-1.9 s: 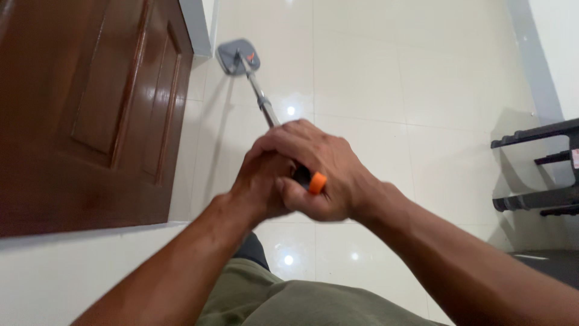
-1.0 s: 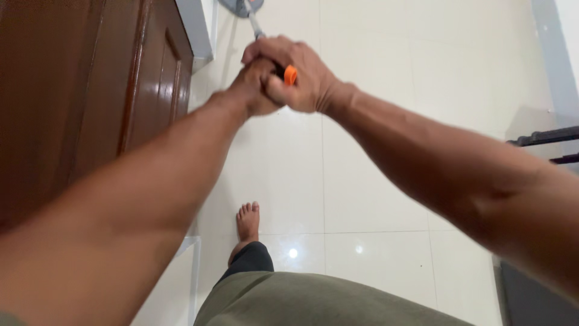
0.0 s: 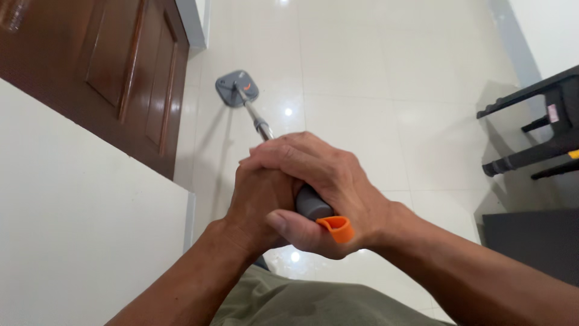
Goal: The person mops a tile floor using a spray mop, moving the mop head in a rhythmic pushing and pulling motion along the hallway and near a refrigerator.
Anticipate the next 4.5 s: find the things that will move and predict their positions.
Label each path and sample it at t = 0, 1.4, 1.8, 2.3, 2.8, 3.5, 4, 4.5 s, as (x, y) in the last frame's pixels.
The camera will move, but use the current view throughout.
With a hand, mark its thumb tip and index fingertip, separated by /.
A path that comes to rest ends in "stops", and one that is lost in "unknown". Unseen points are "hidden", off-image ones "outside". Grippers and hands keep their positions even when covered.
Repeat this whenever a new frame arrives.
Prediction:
gray flat mop with orange loop: (261, 127) (255, 144) (252, 136) (246, 166) (254, 170) (262, 157) (240, 156) (252, 164)
left hand: (323, 203)/(314, 186) (311, 204)/(306, 187) (314, 205)/(309, 201) (290, 212)/(291, 187) (302, 221)/(300, 204) (312, 247)/(312, 220) (282, 186)/(283, 164) (292, 206)/(288, 176)
right hand: (282, 225)/(252, 163) (283, 228)/(249, 182) (289, 234)/(247, 182) (274, 247)/(241, 208) (276, 249)/(249, 200) (256, 265)/(250, 233) (237, 241)/(231, 202) (242, 251)/(238, 212)

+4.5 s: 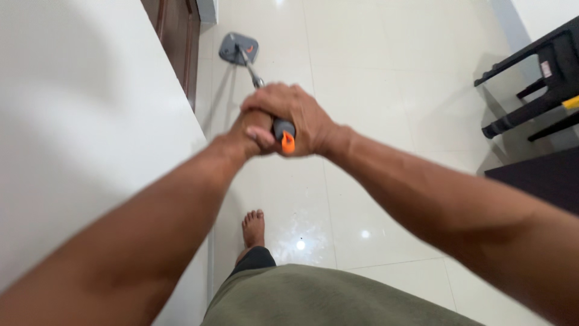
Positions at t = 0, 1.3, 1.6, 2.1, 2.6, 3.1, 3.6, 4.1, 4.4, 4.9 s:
gray flat mop with orange loop: (258, 81) (253, 83) (255, 86) (266, 84) (274, 80) (269, 81) (252, 77) (263, 84) (270, 73) (276, 68)
left hand: (290, 131)/(288, 105) (296, 132)/(291, 117) (292, 135)/(288, 116) (306, 145)/(301, 117) (309, 170)/(310, 148) (299, 143)/(299, 120) (288, 117)/(290, 105) (304, 134)/(304, 114) (316, 135)/(317, 111) (325, 152)/(329, 113)
right hand: (248, 136)/(246, 112) (248, 133)/(244, 108) (249, 138)/(244, 111) (254, 144)/(253, 120) (263, 146)/(260, 115) (258, 144)/(257, 118) (250, 129)/(246, 104) (254, 140)/(256, 113) (264, 129)/(269, 88) (290, 136)/(272, 106)

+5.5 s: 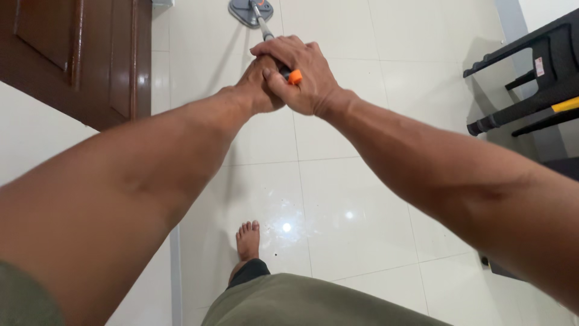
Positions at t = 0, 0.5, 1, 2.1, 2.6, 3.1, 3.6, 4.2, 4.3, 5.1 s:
gray flat mop with orange loop: (268, 34) (271, 26) (293, 10) (265, 29) (273, 29) (287, 19) (286, 10) (273, 36) (277, 36) (294, 23)
left hand: (294, 91)/(293, 86) (306, 79)/(305, 66) (331, 69)/(325, 63) (298, 95)/(296, 84) (309, 86)/(307, 81) (325, 88)/(323, 78) (327, 100)/(325, 93) (298, 96)/(304, 81) (302, 93)/(302, 85) (327, 94)/(329, 83)
right hand: (275, 82)/(259, 57) (280, 66)/(271, 52) (304, 42)/(292, 29) (276, 75)/(258, 49) (281, 65)/(266, 49) (291, 58)/(281, 36) (296, 72)/(284, 38) (280, 85)/(266, 61) (283, 80)/(270, 58) (295, 66)/(287, 47)

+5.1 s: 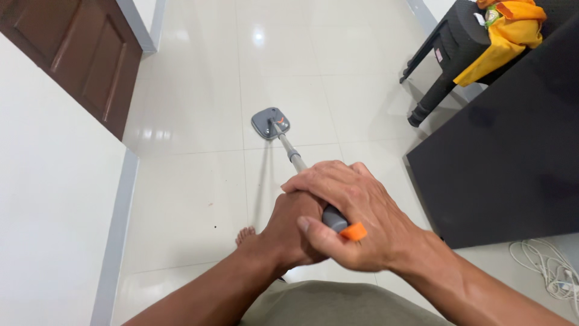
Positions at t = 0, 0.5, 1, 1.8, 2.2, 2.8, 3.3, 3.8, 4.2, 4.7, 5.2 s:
gray flat mop with orange loop: (293, 155) (287, 147) (267, 135) (292, 160) (288, 152) (283, 169) (287, 138) (300, 149) (299, 153) (293, 130) (289, 132)
left hand: (350, 229)/(346, 206) (344, 225)/(342, 203) (307, 180)/(311, 176) (343, 227)/(345, 203) (345, 229)/(338, 208) (328, 205)/(333, 186) (332, 183)/(336, 166) (349, 217)/(353, 195) (358, 226)/(365, 205) (330, 173)/(333, 160) (327, 166)/(332, 156)
right hand: (312, 226)/(292, 190) (317, 244)/(288, 210) (289, 195)/(269, 173) (310, 235)/(291, 204) (306, 216)/(285, 177) (307, 222)/(285, 198) (310, 195)/(290, 171) (318, 219)/(300, 188) (318, 223)/(297, 193) (304, 182)/(287, 161) (309, 179)/(291, 161)

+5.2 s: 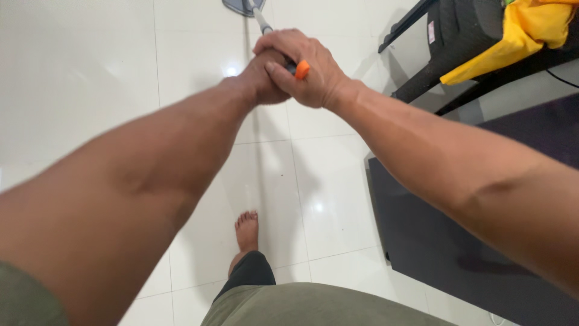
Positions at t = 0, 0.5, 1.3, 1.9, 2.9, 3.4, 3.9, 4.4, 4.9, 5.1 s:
gray flat mop with orange loop: (265, 27) (278, 23) (280, 25) (294, 1) (292, 20) (299, 7) outside (309, 5) (306, 30) (312, 23)
left hand: (299, 79)/(306, 71) (313, 100)/(320, 80) (310, 117)/(317, 101) (315, 63)/(325, 46) (327, 92)/(332, 84) (325, 84)/(335, 67) (329, 59)/(336, 42) (335, 70)/(341, 51) (339, 96)/(345, 85) (335, 100)/(338, 94)
right hand: (274, 71)/(261, 51) (279, 77)/(269, 54) (280, 88)/(271, 58) (300, 42)/(291, 21) (297, 57)/(290, 32) (299, 63)/(294, 36) (314, 38)/(306, 18) (313, 43)/(306, 17) (317, 70)/(306, 48) (320, 69)/(309, 40)

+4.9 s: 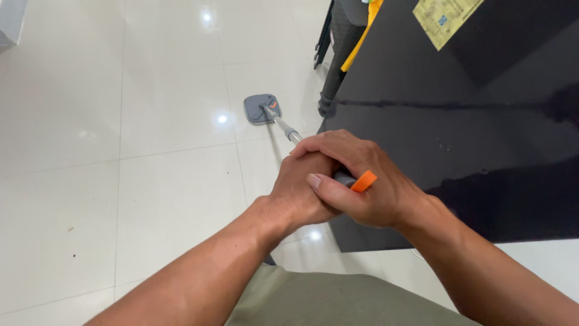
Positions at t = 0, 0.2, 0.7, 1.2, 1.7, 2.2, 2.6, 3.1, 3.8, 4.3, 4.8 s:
gray flat mop with orange loop: (292, 135) (298, 126) (304, 103) (306, 82) (302, 94) (310, 109) (317, 85) (322, 82) (324, 88) (322, 95) (335, 95)
left hand: (349, 194)/(351, 176) (344, 196)/(343, 185) (341, 153)/(348, 133) (334, 130)/(339, 113) (342, 153)/(342, 137) (353, 170)/(354, 159) (351, 144)/(354, 128) (346, 135)/(355, 114) (359, 155)/(361, 138) (360, 170)/(365, 159) (364, 143)/(370, 128)
right hand: (322, 189)/(300, 159) (326, 190)/(303, 156) (324, 150)/(309, 126) (326, 120)/(314, 102) (322, 143)/(307, 115) (330, 152)/(316, 127) (332, 131)/(321, 103) (343, 128)/(330, 104) (340, 136)/(327, 108) (333, 143)/(321, 118) (346, 135)/(334, 112)

